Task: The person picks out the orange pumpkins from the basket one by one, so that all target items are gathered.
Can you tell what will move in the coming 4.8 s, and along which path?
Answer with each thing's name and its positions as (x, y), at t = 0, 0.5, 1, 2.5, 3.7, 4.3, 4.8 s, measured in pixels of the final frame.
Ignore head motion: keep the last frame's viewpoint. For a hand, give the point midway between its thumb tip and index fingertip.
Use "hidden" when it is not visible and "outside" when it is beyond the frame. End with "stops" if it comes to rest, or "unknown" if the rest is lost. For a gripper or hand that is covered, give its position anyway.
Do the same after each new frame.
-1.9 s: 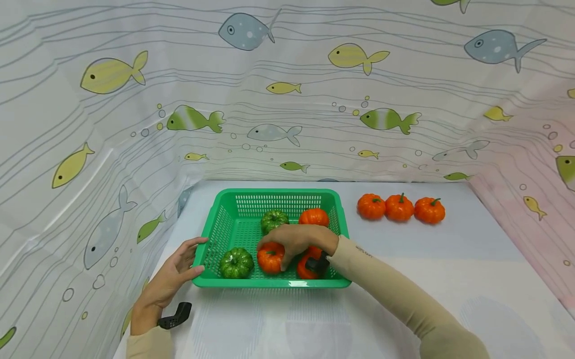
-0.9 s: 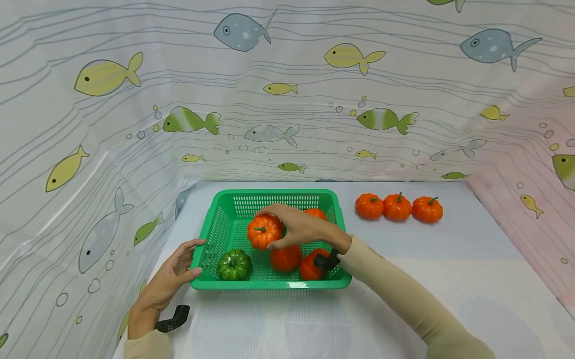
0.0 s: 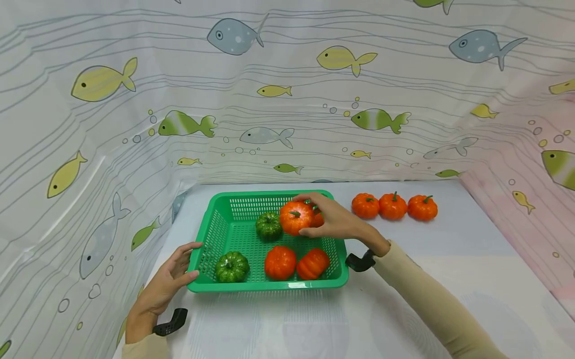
orange pumpkin: (296, 217) (325, 215) (351, 217) (374, 230) stops
right hand: (288, 217) (320, 215) (346, 216) (370, 229) (358, 205) (331, 205) (304, 212)

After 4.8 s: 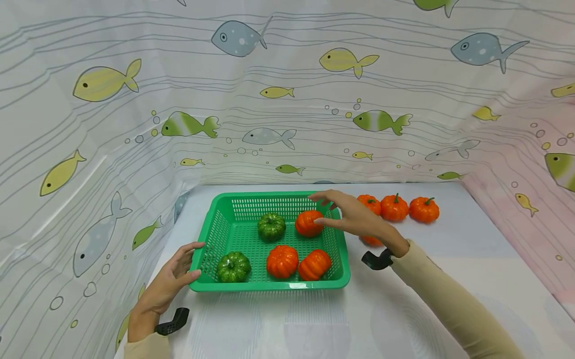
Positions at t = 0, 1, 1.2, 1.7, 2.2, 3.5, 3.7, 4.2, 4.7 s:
orange pumpkin: (282, 261) (282, 261) (281, 262) (278, 256) (280, 247) (285, 236) (286, 230) (298, 222) (316, 221)
right hand: (306, 213) (269, 254) (269, 261) (268, 258) (262, 247) (270, 240) (272, 232) (287, 223) (308, 220)

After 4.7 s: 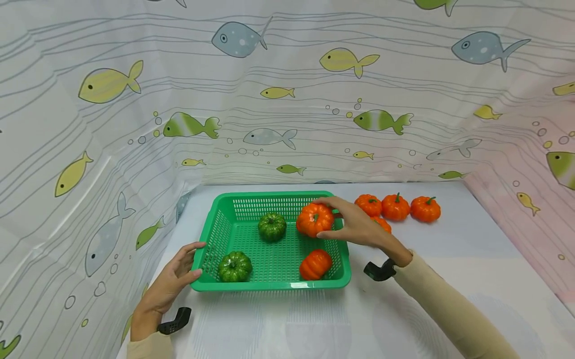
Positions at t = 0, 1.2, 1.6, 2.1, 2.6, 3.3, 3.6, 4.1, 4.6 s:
orange pumpkin: (316, 220) (384, 226) (405, 231) (410, 233) (408, 236) stops
right hand: (308, 220) (380, 224) (402, 231) (408, 232) (406, 234) (405, 218) (388, 209) (350, 208) (316, 229)

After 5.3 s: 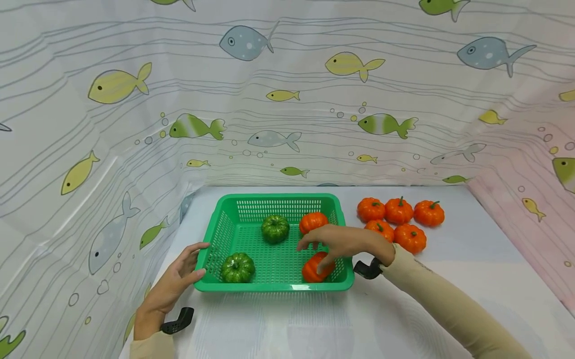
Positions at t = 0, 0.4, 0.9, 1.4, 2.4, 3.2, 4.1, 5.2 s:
orange pumpkin: (318, 267) (315, 265) (299, 256) (297, 253) (286, 254) (294, 235) (329, 222) (385, 226)
right hand: (299, 264) (292, 257) (277, 252) (286, 256) (273, 258) (282, 237) (321, 222) (380, 223)

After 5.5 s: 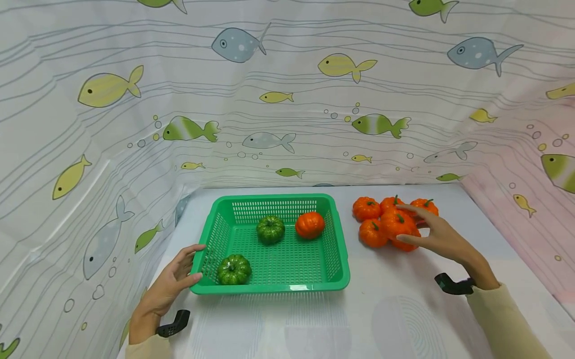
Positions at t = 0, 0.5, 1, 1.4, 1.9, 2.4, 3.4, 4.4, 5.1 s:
orange pumpkin: (398, 225) (423, 228) (442, 233) (441, 238) stops
right hand: (392, 224) (419, 227) (439, 231) (438, 234) (434, 233) (438, 217) (365, 201) (302, 215) (285, 225)

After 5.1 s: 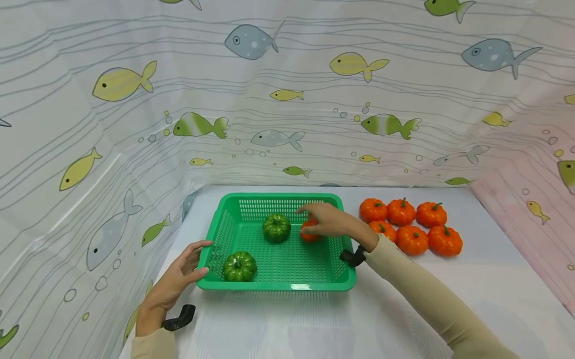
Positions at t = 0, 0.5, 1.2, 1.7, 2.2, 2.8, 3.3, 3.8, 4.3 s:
orange pumpkin: (312, 230) (316, 236) (316, 233) (309, 226) (313, 220) (334, 223) (361, 228) (381, 240) (391, 259)
right hand: (292, 224) (305, 237) (303, 236) (298, 227) (301, 221) (323, 224) (354, 228) (374, 242) (384, 259)

